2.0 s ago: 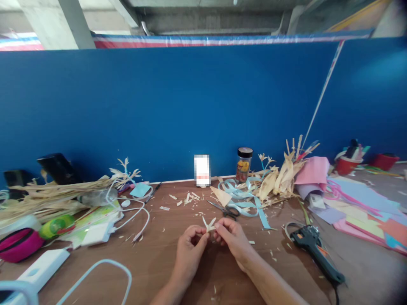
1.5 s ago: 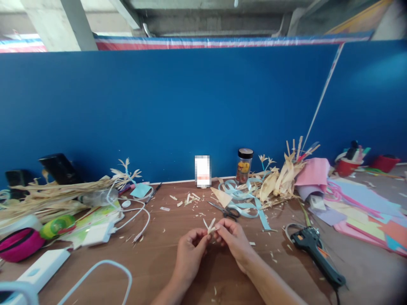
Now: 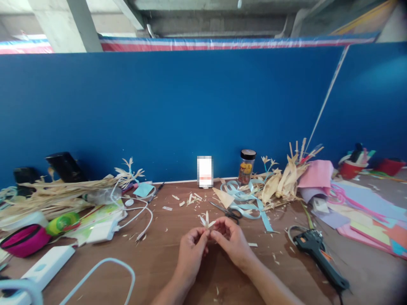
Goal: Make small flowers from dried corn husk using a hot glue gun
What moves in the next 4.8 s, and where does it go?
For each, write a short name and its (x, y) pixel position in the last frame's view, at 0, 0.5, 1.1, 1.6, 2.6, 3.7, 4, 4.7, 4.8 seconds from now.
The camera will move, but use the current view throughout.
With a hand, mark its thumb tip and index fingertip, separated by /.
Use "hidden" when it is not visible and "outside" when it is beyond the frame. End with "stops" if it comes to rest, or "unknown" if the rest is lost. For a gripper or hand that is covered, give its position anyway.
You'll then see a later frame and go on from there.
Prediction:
small corn husk flower: (207, 223) (212, 225) (212, 224) (213, 224) (213, 225) (213, 225) (214, 227) (205, 220) (204, 219)
right hand: (214, 232)/(214, 226) (213, 232)/(213, 233) (214, 231)/(212, 232) (213, 231)/(212, 232) (213, 231)/(214, 234) (214, 231)/(215, 236) (214, 233)/(216, 236) (213, 230)/(212, 230) (212, 232)/(211, 229)

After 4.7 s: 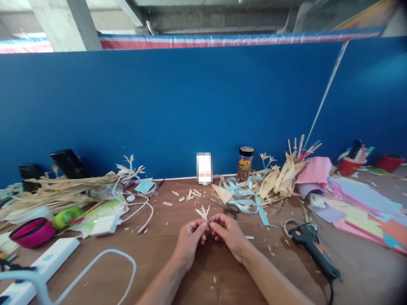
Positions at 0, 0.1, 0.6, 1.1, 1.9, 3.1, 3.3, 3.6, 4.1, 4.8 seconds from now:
left hand: (208, 221)/(209, 226) (207, 221)/(209, 226) (211, 225)/(213, 228) (212, 227)/(215, 233) (211, 226)/(212, 232) (208, 224)/(209, 225) (208, 224)/(209, 224) (207, 223)/(210, 223) (208, 224)/(209, 225) (200, 218)/(199, 211)

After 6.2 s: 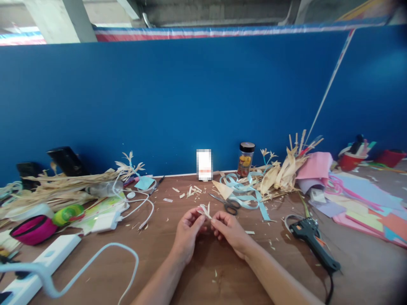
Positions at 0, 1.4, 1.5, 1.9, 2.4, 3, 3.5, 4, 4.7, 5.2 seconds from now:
black hot glue gun: (309, 235) (309, 235) (309, 235) (309, 235) (307, 235) (314, 225) (312, 213) (313, 220) (313, 228) (267, 219)
right hand: (212, 219)/(214, 225) (210, 224)/(212, 228) (209, 224)/(212, 229) (215, 222)/(215, 213) (303, 240)/(313, 235) (310, 236)/(316, 214) (306, 226)/(305, 219) unknown

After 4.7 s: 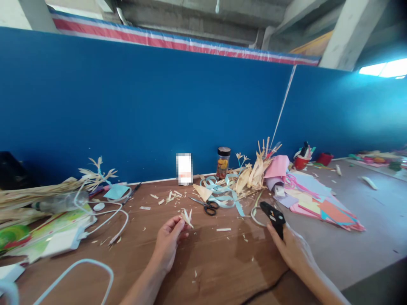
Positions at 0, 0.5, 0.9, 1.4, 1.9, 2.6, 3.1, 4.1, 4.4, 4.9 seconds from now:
black hot glue gun: (275, 218) (239, 214) (211, 219) (208, 225) (208, 225) (208, 227) (208, 227) (215, 222) (229, 212) (255, 217)
right hand: (269, 226)/(273, 223) (235, 228)/(231, 227) (216, 227)/(207, 232) (214, 233)/(206, 240) (214, 233)/(206, 240) (213, 234)/(208, 244) (212, 234)/(209, 247) (218, 232)/(215, 243) (236, 225)/(238, 216) (259, 225)/(264, 220)

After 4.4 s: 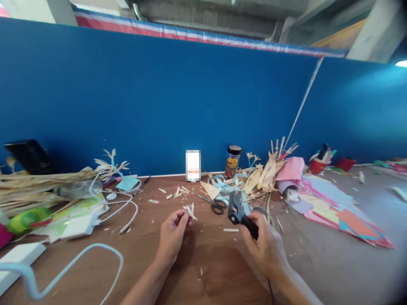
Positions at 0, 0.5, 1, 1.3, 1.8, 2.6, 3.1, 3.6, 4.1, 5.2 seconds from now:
small corn husk flower: (190, 212) (194, 214) (195, 214) (196, 215) (203, 216) (205, 216) (204, 217) (199, 218) stops
black hot glue gun: (239, 213) (266, 221) stops
left hand: (189, 214)/(190, 213) (193, 217)/(194, 214) (193, 216)/(194, 214) (194, 218)/(196, 215) (199, 221)/(200, 214) (205, 225)/(209, 227) (204, 226)/(207, 228) (204, 225)/(207, 225) (204, 224)/(208, 227) (204, 224)/(205, 231)
right hand: (246, 228)/(248, 218) (270, 230)/(275, 225) (220, 232)/(216, 229) (207, 223)/(203, 228) (208, 224)/(207, 231) (207, 226)/(207, 232) (206, 226)/(207, 233) (207, 224)/(208, 231) (207, 225)/(207, 230) (209, 228)/(206, 233)

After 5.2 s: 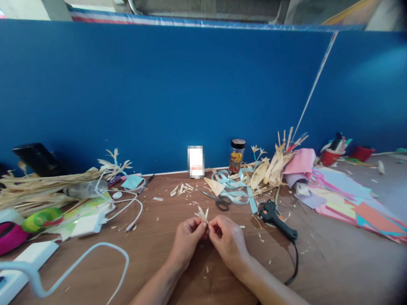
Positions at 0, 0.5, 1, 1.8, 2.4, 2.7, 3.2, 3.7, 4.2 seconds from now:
left hand: (208, 222)/(210, 229) (204, 220)/(204, 217) (195, 215)/(191, 206) (202, 219)/(200, 215) (205, 221)/(204, 219) stops
right hand: (213, 226)/(211, 230) (217, 226)/(213, 230) (218, 223)/(216, 226) (212, 226)/(209, 220) (211, 222)/(208, 220) (211, 222)/(208, 221) (209, 228)/(209, 210) (210, 224)/(210, 221) (217, 215)/(212, 216)

